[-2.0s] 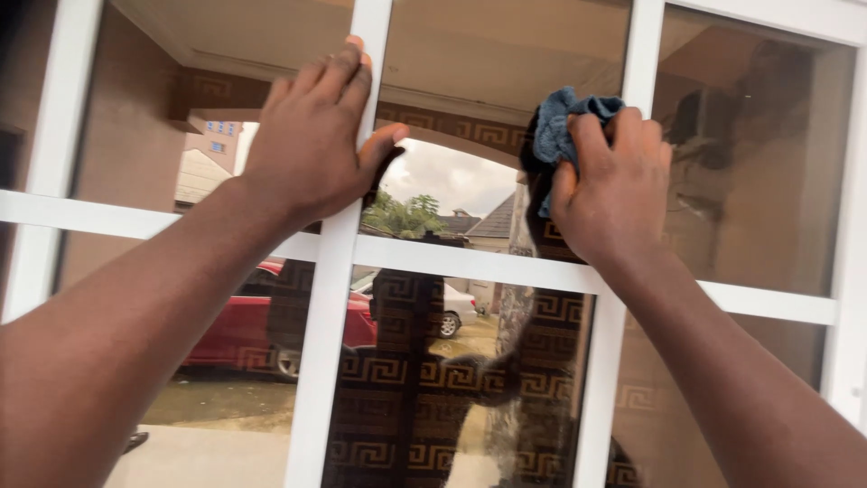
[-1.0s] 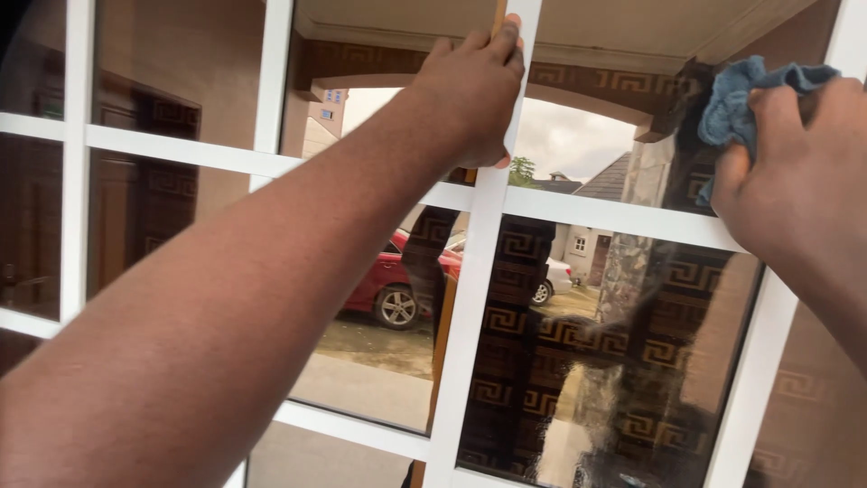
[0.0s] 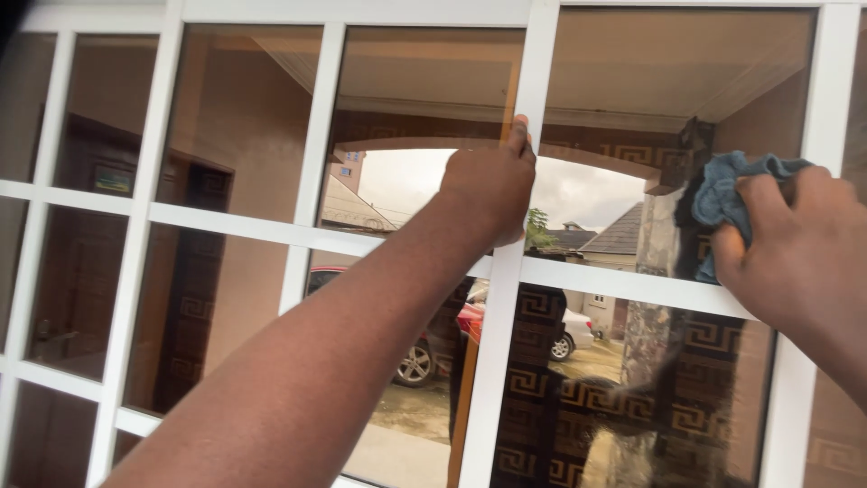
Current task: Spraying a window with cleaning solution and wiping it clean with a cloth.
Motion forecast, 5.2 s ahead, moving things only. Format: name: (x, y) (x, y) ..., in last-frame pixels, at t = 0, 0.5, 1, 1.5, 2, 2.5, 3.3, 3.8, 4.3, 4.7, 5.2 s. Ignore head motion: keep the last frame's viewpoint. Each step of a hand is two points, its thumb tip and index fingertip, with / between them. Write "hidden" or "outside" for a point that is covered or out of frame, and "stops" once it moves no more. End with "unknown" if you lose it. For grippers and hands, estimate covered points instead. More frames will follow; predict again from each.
blue cleaning cloth: (734, 194) (740, 199) (706, 156) (604, 198) (608, 20) (504, 243) outside outside (851, 66) (835, 62) (820, 238)
left hand: (500, 218)/(525, 130) (496, 207)/(529, 132) (516, 236)/(534, 140) (516, 235)/(537, 141) (518, 235)/(544, 132) (507, 218)/(548, 97) (548, 179)/(562, 108) (550, 210)/(575, 64) (551, 216)/(572, 71) (552, 211)/(570, 71) (558, 206)/(568, 69)
right hand: (736, 227)/(761, 197) (735, 232)/(748, 192) (665, 214)/(697, 150) (614, 229)/(610, 170) (586, 73)/(594, 16) (534, 276)/(507, 246) (579, 49)/outside (639, 21)/outside (816, 117)/(841, 62) (851, 109)/(834, 60) (812, 252)/(838, 228)

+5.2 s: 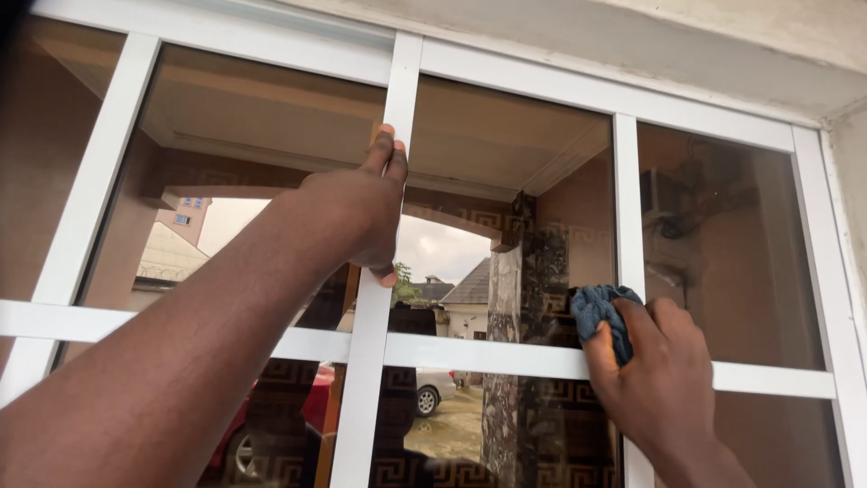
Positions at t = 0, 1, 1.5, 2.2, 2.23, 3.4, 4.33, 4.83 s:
blue cleaning cloth: (604, 313) (589, 236) (583, 207) (584, 205) (574, 205) (457, 136) hidden hidden
left hand: (385, 280)/(396, 141) (384, 278)/(409, 164) (392, 286)/(409, 160) (380, 315)/(410, 166) (379, 317)/(411, 166) (375, 315)/(405, 160) (214, 307)/(237, 189) (174, 297)/(198, 195)
right hand: (600, 326)/(615, 304) (575, 238)/(575, 232) (573, 226)/(577, 198) (570, 227)/(559, 189) (560, 228)/(549, 192) (442, 159)/(442, 118) unknown

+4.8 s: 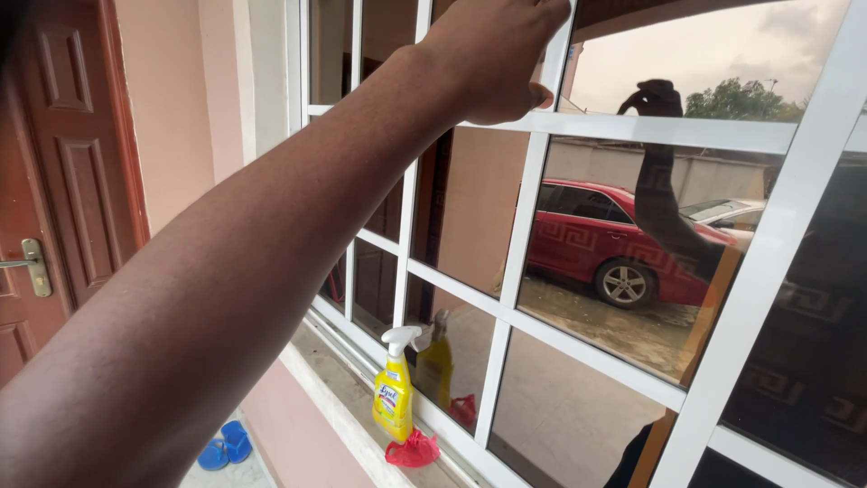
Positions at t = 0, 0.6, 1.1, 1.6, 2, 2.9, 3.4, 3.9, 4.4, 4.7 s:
left hand: (540, 102)/(552, 24) (637, 89)/(643, 5) outside outside outside outside outside outside outside outside

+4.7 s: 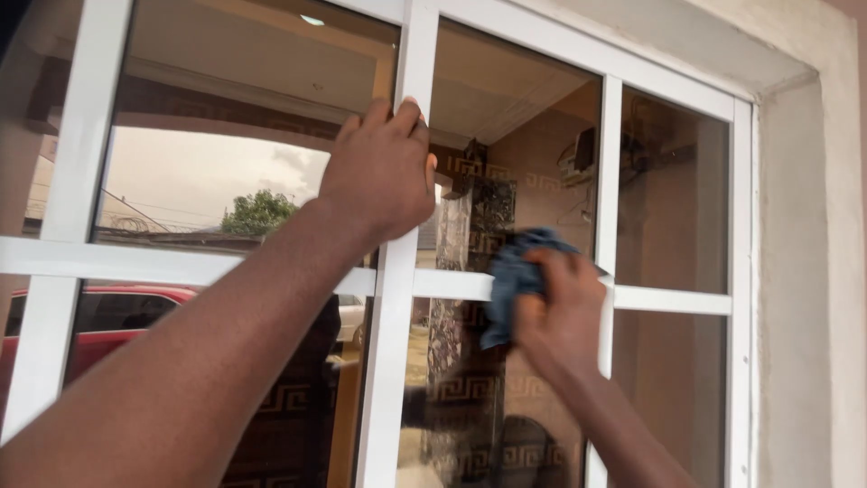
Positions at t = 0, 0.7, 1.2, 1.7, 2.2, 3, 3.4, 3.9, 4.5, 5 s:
blue cleaning cloth: (523, 274) (411, 270) (357, 103) (525, 110) (392, 75) (433, 101) (502, 63) (531, 160) (553, 277) (613, 103)
left hand: (427, 158)/(411, 131) (339, 181)/(378, 133) (304, 161)/(295, 119) (291, 195)/(345, 107) (288, 215)/(335, 110) (318, 226)/(362, 96) (318, 222)/(354, 107) (323, 195)/(330, 119) (295, 217)/(326, 112) (391, 194)/(408, 142)
right hand: (529, 300)/(523, 254) (431, 291)/(416, 266) (323, 173)/(330, 109) (504, 143)/(514, 90) (362, 134)/(375, 74) (412, 146)/(422, 98) (462, 90)/(481, 35) (511, 195)/(525, 137) (570, 293)/(569, 262) (598, 132)/(629, 80)

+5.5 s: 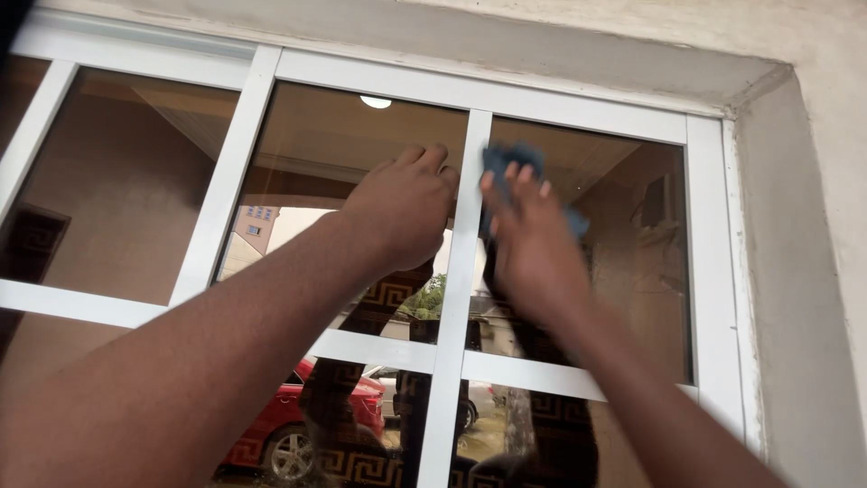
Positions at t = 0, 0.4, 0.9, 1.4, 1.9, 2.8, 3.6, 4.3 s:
blue cleaning cloth: (522, 187) (548, 300) (609, 129) (598, 132) (630, 282) (525, 233) (510, 127) (596, 313)
left hand: (432, 228)/(444, 186) (427, 233)/(442, 192) (423, 252)/(451, 204) (435, 271)/(435, 221) (432, 266)/(431, 216) (444, 271)/(443, 201) (460, 270)/(453, 206) (432, 256)/(436, 221)
right hand: (506, 222)/(490, 172) (526, 326)/(532, 274) (593, 159)/(584, 129) (594, 167)/(578, 126) (628, 316)/(624, 269) (554, 256)/(532, 207) (520, 125)/(507, 101) (625, 346)/(601, 313)

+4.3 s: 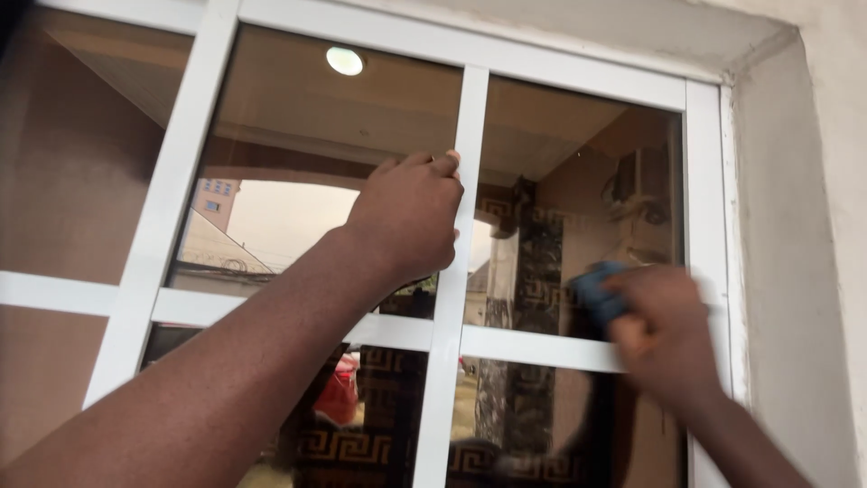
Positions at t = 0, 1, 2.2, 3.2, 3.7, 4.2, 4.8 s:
blue cleaning cloth: (607, 293) (496, 354) (521, 296) (622, 354) (605, 364) (601, 359) (639, 366)
left hand: (442, 236)/(445, 199) (396, 316)/(388, 301) (393, 336)/(375, 322) (388, 328)/(364, 312) (365, 339)/(343, 325) (366, 327)/(346, 313) (408, 340)/(386, 323)
right hand: (636, 324)/(612, 293) (515, 357)/(499, 311) (471, 339)/(486, 279) (572, 365)/(586, 327) (548, 386)/(563, 335) (556, 383)/(569, 335) (586, 391)/(602, 330)

